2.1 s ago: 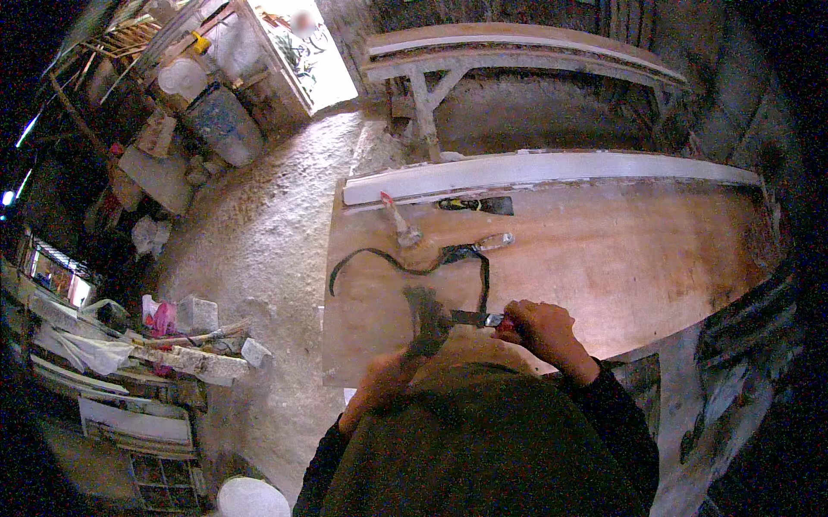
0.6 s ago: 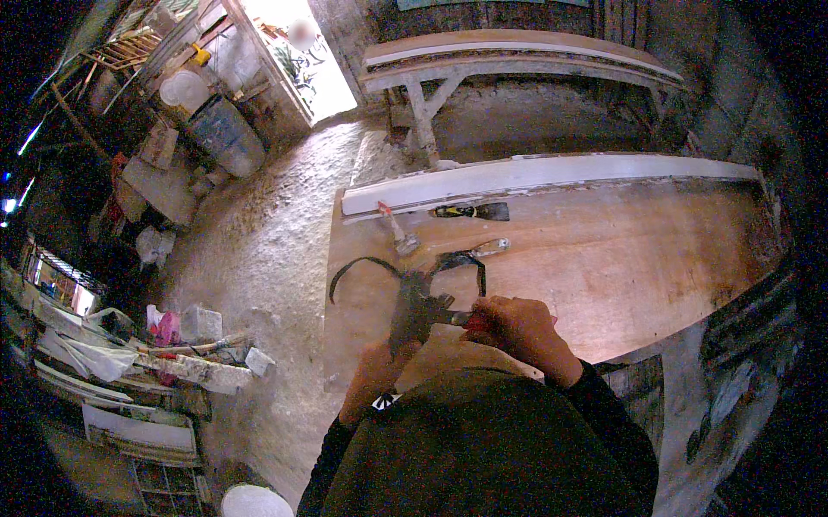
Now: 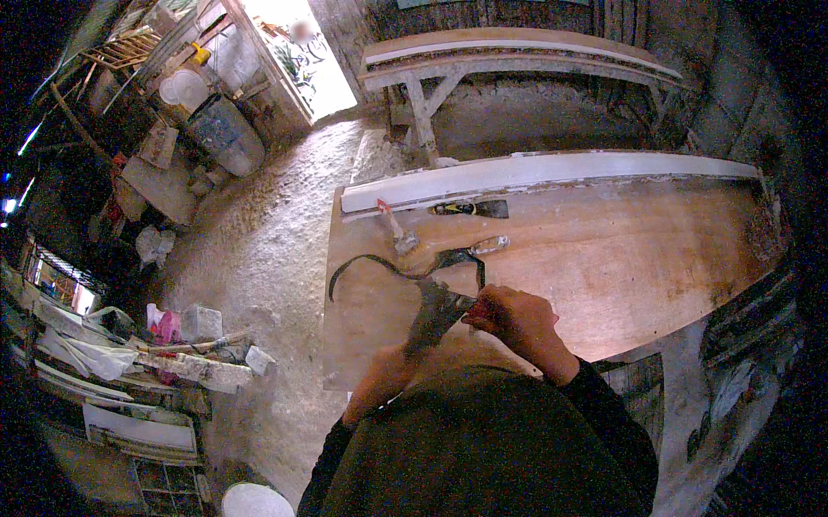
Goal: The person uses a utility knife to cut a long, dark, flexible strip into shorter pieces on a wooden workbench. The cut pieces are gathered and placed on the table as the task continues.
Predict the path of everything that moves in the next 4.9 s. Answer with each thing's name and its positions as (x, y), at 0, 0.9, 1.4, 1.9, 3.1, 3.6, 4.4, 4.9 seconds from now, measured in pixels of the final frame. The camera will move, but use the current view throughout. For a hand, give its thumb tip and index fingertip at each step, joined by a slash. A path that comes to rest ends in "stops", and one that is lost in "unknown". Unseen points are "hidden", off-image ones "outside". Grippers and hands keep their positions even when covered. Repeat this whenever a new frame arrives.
red utility knife: (476, 311) (599, 244) (472, 313) (454, 319) (468, 307) (609, 257) (528, 306) (528, 306)
bundle of short dark strips: (428, 326) (346, 337) (384, 313) (395, 304) (428, 328) (365, 339) (364, 312) (393, 317)
long dark flexible strip: (409, 274) (409, 274) (409, 274) (409, 274) (409, 274) (409, 274) (409, 274) (384, 275)
left hand: (430, 356)/(427, 350) (360, 359)/(356, 378) (397, 335)/(389, 353) (404, 328)/(395, 336) (430, 342)/(421, 339) (365, 365)/(358, 368) (355, 294)/(361, 299) (394, 305)/(393, 296)
right hand: (476, 319)/(490, 308) (603, 258)/(614, 262) (477, 336)/(491, 317) (460, 334)/(475, 322) (466, 312)/(480, 300) (609, 268)/(618, 274) (495, 295)/(501, 276) (501, 280)/(504, 259)

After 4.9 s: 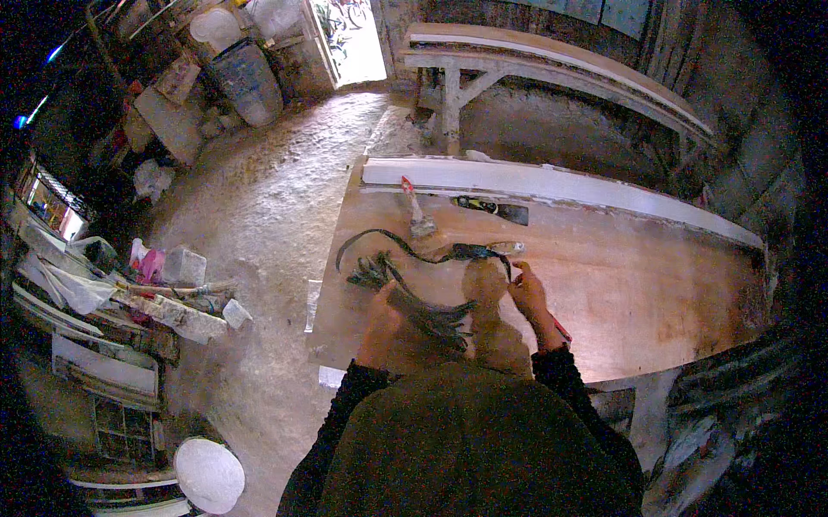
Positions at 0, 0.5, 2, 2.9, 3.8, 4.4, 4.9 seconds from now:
bundle of short dark strips: (411, 304) (447, 320) stops
long dark flexible strip: (427, 260) (481, 260) (438, 271) (438, 268) (419, 278) (420, 301) (417, 291)
left hand: (397, 287)/(397, 278) (435, 278)/(417, 238) (425, 275)/(440, 271) (433, 277)/(444, 272) (321, 197)/(342, 200) (360, 249)/(369, 244) (350, 252)/(349, 253)
right hand: (509, 285)/(516, 265) (557, 296)/(552, 272) (446, 293)/(444, 287) (434, 302)/(426, 295) (456, 310)/(447, 319) (454, 328)/(459, 333) (461, 315)/(460, 321)

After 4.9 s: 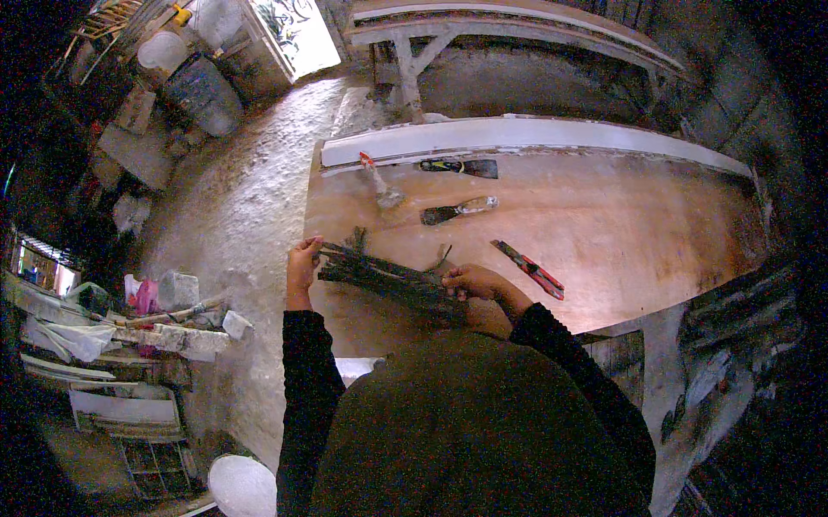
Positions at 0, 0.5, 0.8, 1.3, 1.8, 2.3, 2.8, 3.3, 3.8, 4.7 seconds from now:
red utility knife: (529, 269) (529, 269) (529, 269) (529, 269) (529, 269) (526, 262) (471, 280) (463, 290) (476, 280) (623, 223)
long dark flexible strip: (382, 264) (382, 269) (380, 262) (381, 207) (358, 205) (379, 215) (401, 245) (422, 281) (437, 284) (354, 308)
left hand: (321, 238)/(321, 239) (317, 239)/(319, 236) (318, 236)/(321, 229) (385, 225)/(403, 218) (357, 216)/(378, 230) (366, 223)/(393, 244) (402, 269)/(402, 285) (407, 307)/(404, 293) (432, 323)/(433, 311) (349, 325)/(348, 322)
right hand: (444, 280)/(444, 287) (447, 290)/(445, 290) (458, 294)/(454, 292) (450, 302)/(446, 296) (465, 318)/(460, 312) (536, 282)/(542, 267) (485, 294)/(468, 281) (452, 302)/(468, 295) (469, 296)/(493, 285) (609, 228)/(608, 231)

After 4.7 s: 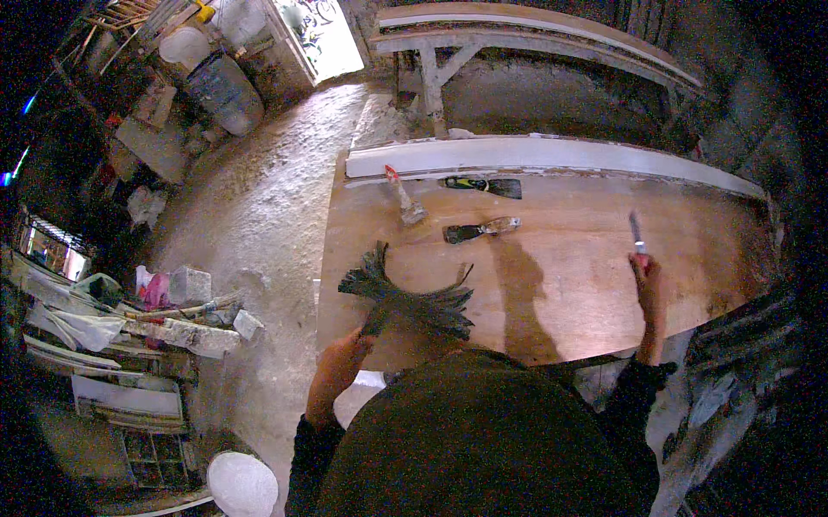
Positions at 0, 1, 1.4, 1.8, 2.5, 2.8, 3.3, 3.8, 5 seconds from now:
red utility knife: (640, 248) (518, 263) stops
long dark flexible strip: (374, 323) (362, 252) (410, 301) (418, 295) (594, 373) (516, 352) (503, 320) (550, 275) (559, 272)
left hand: (368, 340)/(367, 337) (372, 277)/(390, 263) (388, 296)/(390, 282) (376, 305)/(369, 285) (366, 259)/(376, 262) (365, 261)/(374, 247) (481, 326)/(489, 317) (550, 289)/(550, 286) (566, 281)/(562, 281)
right hand: (626, 253)/(625, 255) (460, 310)/(458, 297) (426, 328)/(428, 315) (427, 326)/(432, 320) (596, 374)/(605, 372) (515, 357)/(529, 343) (501, 334)/(513, 330) (557, 300)/(562, 293) (573, 293)/(580, 285)

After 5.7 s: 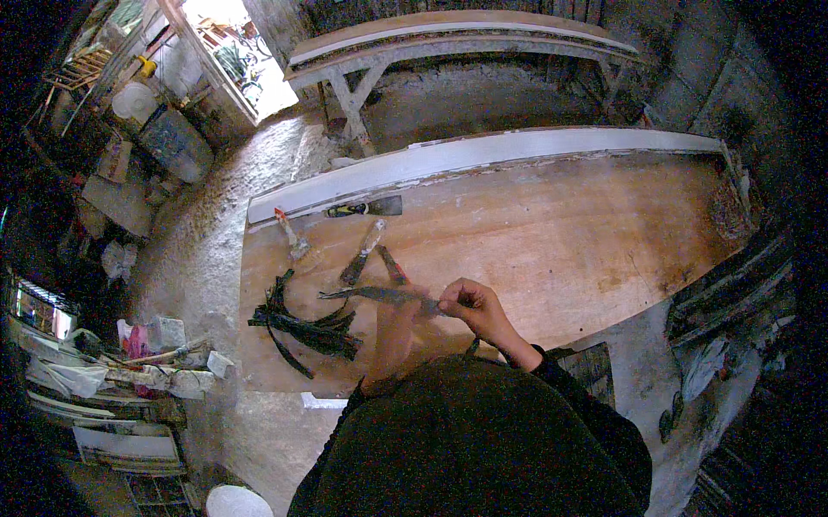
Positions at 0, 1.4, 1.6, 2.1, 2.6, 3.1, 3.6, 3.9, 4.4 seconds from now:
left hand: (417, 300)/(421, 292) (427, 301)/(418, 288) (426, 305)/(422, 295) (415, 298)/(417, 296) (431, 302)/(424, 296) (423, 298)/(427, 293) (435, 308)/(430, 302) (429, 307)/(426, 300) (426, 309)/(427, 304)

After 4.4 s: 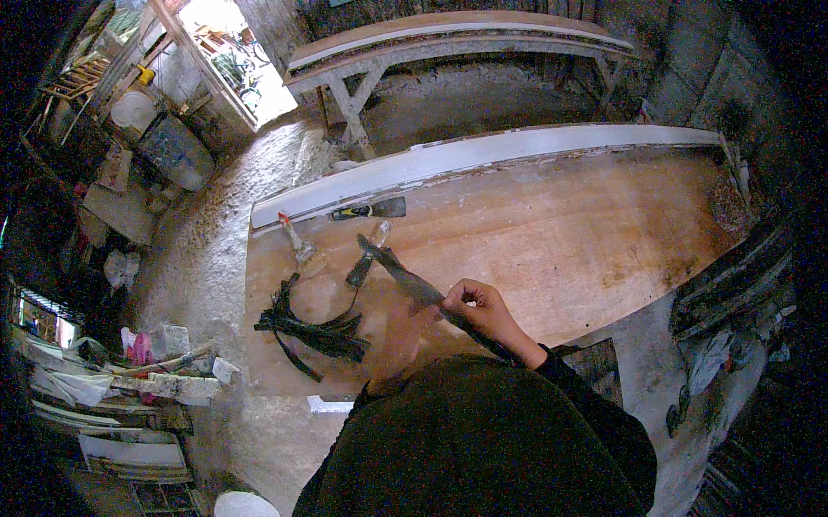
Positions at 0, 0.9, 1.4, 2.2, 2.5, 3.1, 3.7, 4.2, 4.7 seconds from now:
long dark flexible strip: (432, 297) (433, 292) (435, 284) (437, 286) (437, 288) (436, 294) (417, 303) (413, 313) (431, 299)
left hand: (433, 309)/(434, 303) (423, 294)/(429, 292) (439, 303)/(436, 298) (439, 308)/(438, 302) (439, 308)/(440, 300) (436, 312)/(440, 310) (426, 323)/(426, 316) (417, 331)/(414, 323) (432, 323)/(432, 316)
right hand: (448, 303)/(450, 306) (449, 300)/(450, 302) (448, 301)/(449, 300) (447, 307)/(451, 307) (447, 307)/(452, 306) (448, 308)/(451, 310) (433, 321)/(437, 322) (426, 332)/(432, 326) (441, 322)/(442, 321)

